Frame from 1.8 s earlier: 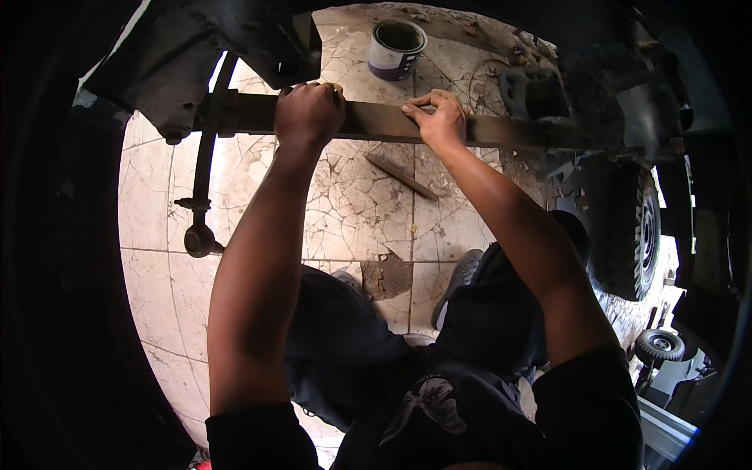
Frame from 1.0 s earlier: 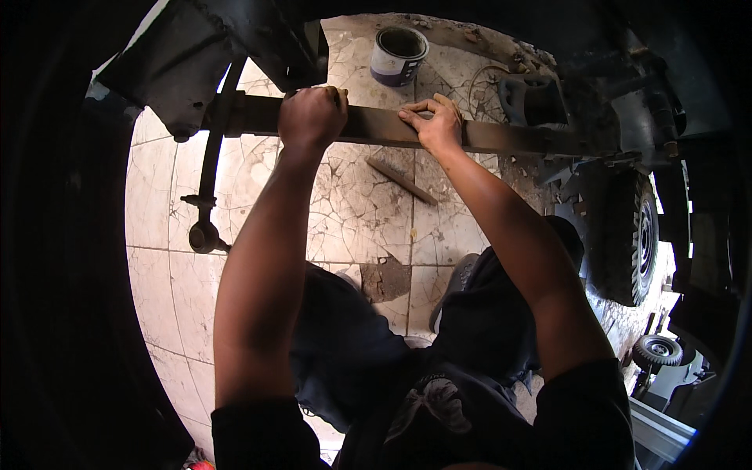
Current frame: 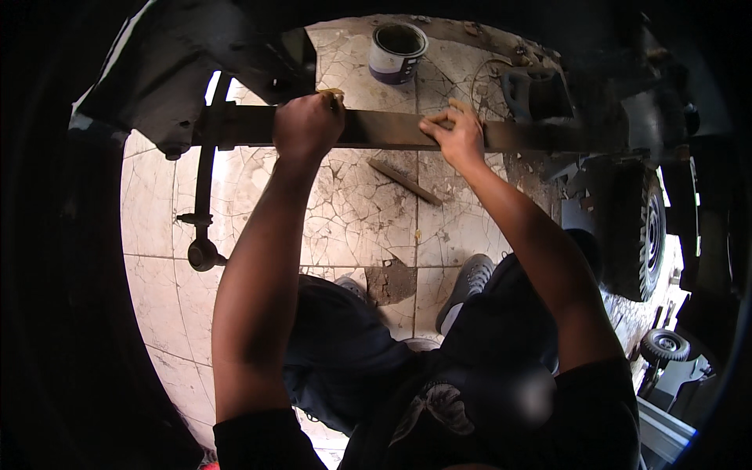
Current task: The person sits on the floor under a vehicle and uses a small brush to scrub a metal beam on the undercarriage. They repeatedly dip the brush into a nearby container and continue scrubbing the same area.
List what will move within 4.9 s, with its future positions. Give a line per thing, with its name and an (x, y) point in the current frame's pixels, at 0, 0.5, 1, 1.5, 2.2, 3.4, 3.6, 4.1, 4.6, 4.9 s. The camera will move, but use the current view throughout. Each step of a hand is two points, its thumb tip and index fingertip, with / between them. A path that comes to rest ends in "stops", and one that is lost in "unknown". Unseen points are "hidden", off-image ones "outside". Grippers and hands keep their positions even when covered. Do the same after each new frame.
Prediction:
wooden-handled wire brush: (404, 182) (404, 182) (404, 182) (404, 182) (404, 182) (404, 182) (404, 182) (404, 182) (394, 189) (394, 203)
small folded piece of sandpaper: (442, 123) (437, 116) (437, 120) (428, 132) (426, 108) (459, 169) (443, 179) hidden hidden hidden
left hand: (338, 99)/(329, 106) (341, 98)/(331, 104) (343, 101)/(332, 108) (338, 101)/(329, 107) (342, 98)/(333, 105) (345, 97)/(333, 92) (414, 150)/(396, 133) (378, 209)/(372, 205) (372, 216)/(369, 211) (371, 225)/(368, 222)
right hand: (423, 126)/(431, 121) (416, 117)/(425, 113) (415, 122)/(426, 118) (408, 133)/(418, 126) (405, 112)/(417, 107) (442, 169)/(447, 164) (419, 182)/(427, 173) (434, 191)/(432, 172) (410, 209)/(409, 196) (400, 219)/(407, 212)

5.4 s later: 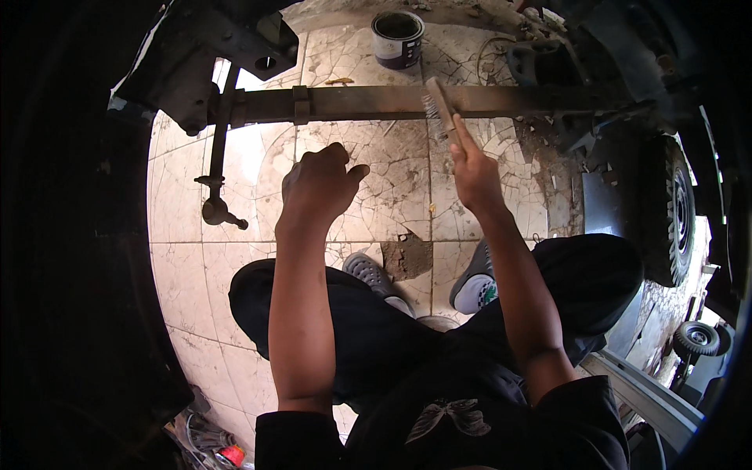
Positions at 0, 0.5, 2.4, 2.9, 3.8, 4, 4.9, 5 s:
wooden-handled wire brush: (448, 119) (388, 76) (373, 81) (425, 116) (327, 90) (433, 97) (436, 117) (434, 109)
left hand: (365, 169)/(341, 162) (351, 159)/(327, 159) (359, 168)/(335, 166) (359, 170)/(335, 172) (325, 158)/(313, 161) (272, 171)/(269, 181) (251, 179)/(251, 184) (253, 190)/(251, 195)
right hand: (453, 144)/(462, 119) (384, 96)/(396, 76) (367, 99)/(374, 80) (428, 131)/(431, 110) (327, 114)/(332, 86) (423, 127)/(432, 97) (445, 133)/(446, 107) (435, 129)/(436, 104)

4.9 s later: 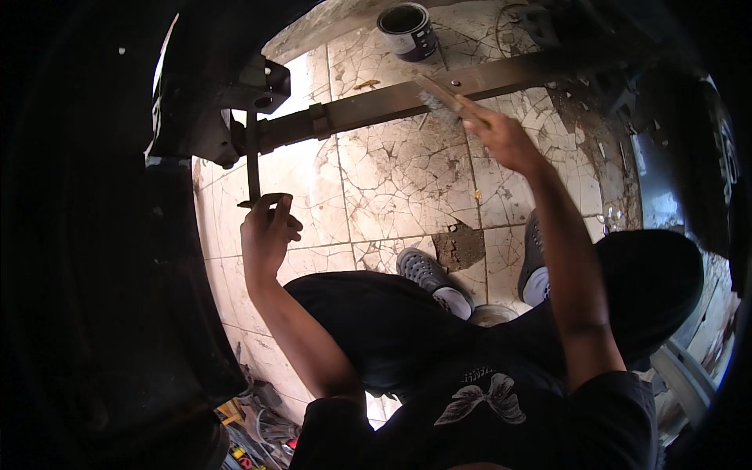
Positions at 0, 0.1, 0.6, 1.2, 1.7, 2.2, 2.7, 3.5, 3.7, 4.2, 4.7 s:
wooden-handled wire brush: (454, 103) (451, 97) (458, 95) (437, 89) (373, 82) (467, 194) (486, 188) stops
small folded piece of sandpaper: hidden hidden hidden hidden hidden hidden (446, 125) (430, 84) (425, 102) (429, 96) (434, 74)
left hand: (287, 194)/(291, 197) (291, 204)/(293, 207) (326, 209)/(316, 184) (356, 228)/(347, 195) (370, 200)/(372, 177) (396, 188)/(403, 158) (441, 131)/(442, 71) (438, 122)/(421, 87) (423, 125)/(410, 93) (418, 112)/(424, 90) (431, 81)/(425, 62)
right hand: (468, 118)/(466, 91) (458, 116)/(455, 89) (470, 116)/(468, 89) (443, 107)/(438, 77) (379, 93)/(376, 69) (472, 219)/(474, 188) (454, 113)/(448, 89) (474, 96)/(450, 82) (454, 108)/(436, 106) (440, 109)/(422, 83) (447, 71)/(436, 58)

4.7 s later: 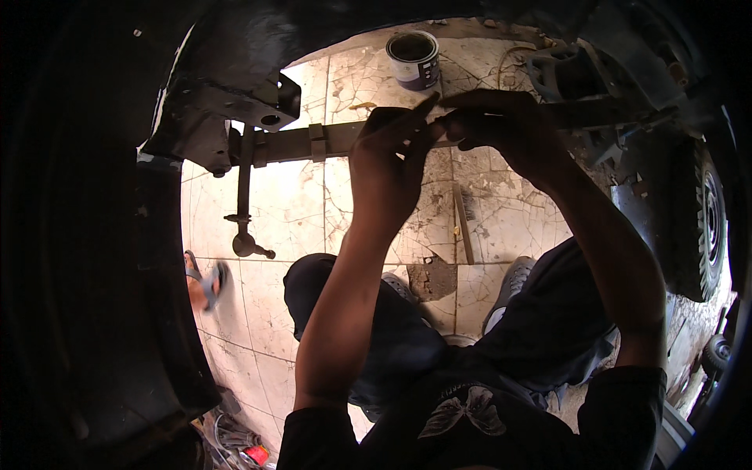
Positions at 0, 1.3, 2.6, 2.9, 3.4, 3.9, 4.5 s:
small folded piece of sandpaper: (442, 123) (413, 130) (420, 126) (417, 133) (433, 137) (409, 122) (400, 114)
left hand: (439, 132)/(435, 110) (388, 141)/(378, 129) (373, 142)/(371, 117) (376, 152)/(374, 121) (369, 152)/(367, 118) stops
right hand: (456, 124)/(446, 106) (413, 132)/(406, 124) (415, 125)/(415, 119) (412, 133)/(412, 126) (427, 139)/(427, 135) (403, 124)/(403, 117) (392, 118)/(391, 111)

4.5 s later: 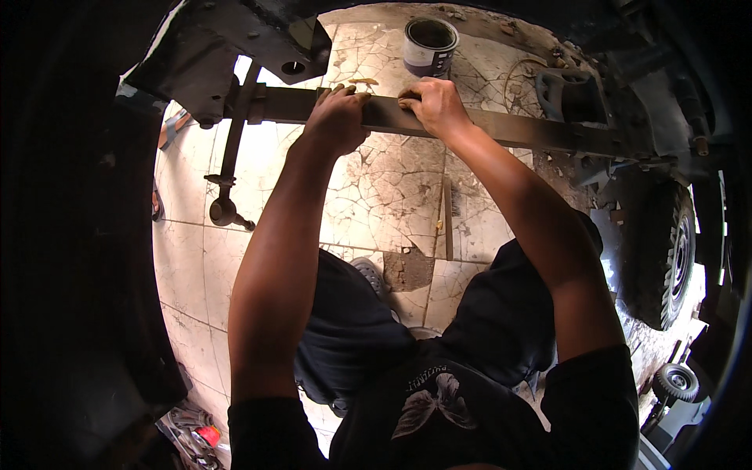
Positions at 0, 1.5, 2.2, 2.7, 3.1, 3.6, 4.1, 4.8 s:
small folded piece of sandpaper: (409, 98) (416, 106) (417, 123) (412, 118) (406, 107) (426, 124) (399, 92) (403, 98)
left hand: (365, 133)/(367, 97) (354, 137)/(351, 103) (365, 134)/(364, 99) (337, 135)/(334, 98) (352, 141)/(339, 79) (356, 142)/(351, 92) (361, 138)/(326, 72) (359, 143)/(325, 73)
right hand: (400, 100)/(400, 93) (408, 109)/(408, 103) (413, 122)/(411, 118) (406, 120)/(406, 116) (399, 111)/(402, 105) (420, 125)/(421, 121) (388, 96)/(392, 92) (392, 100)/(397, 96)

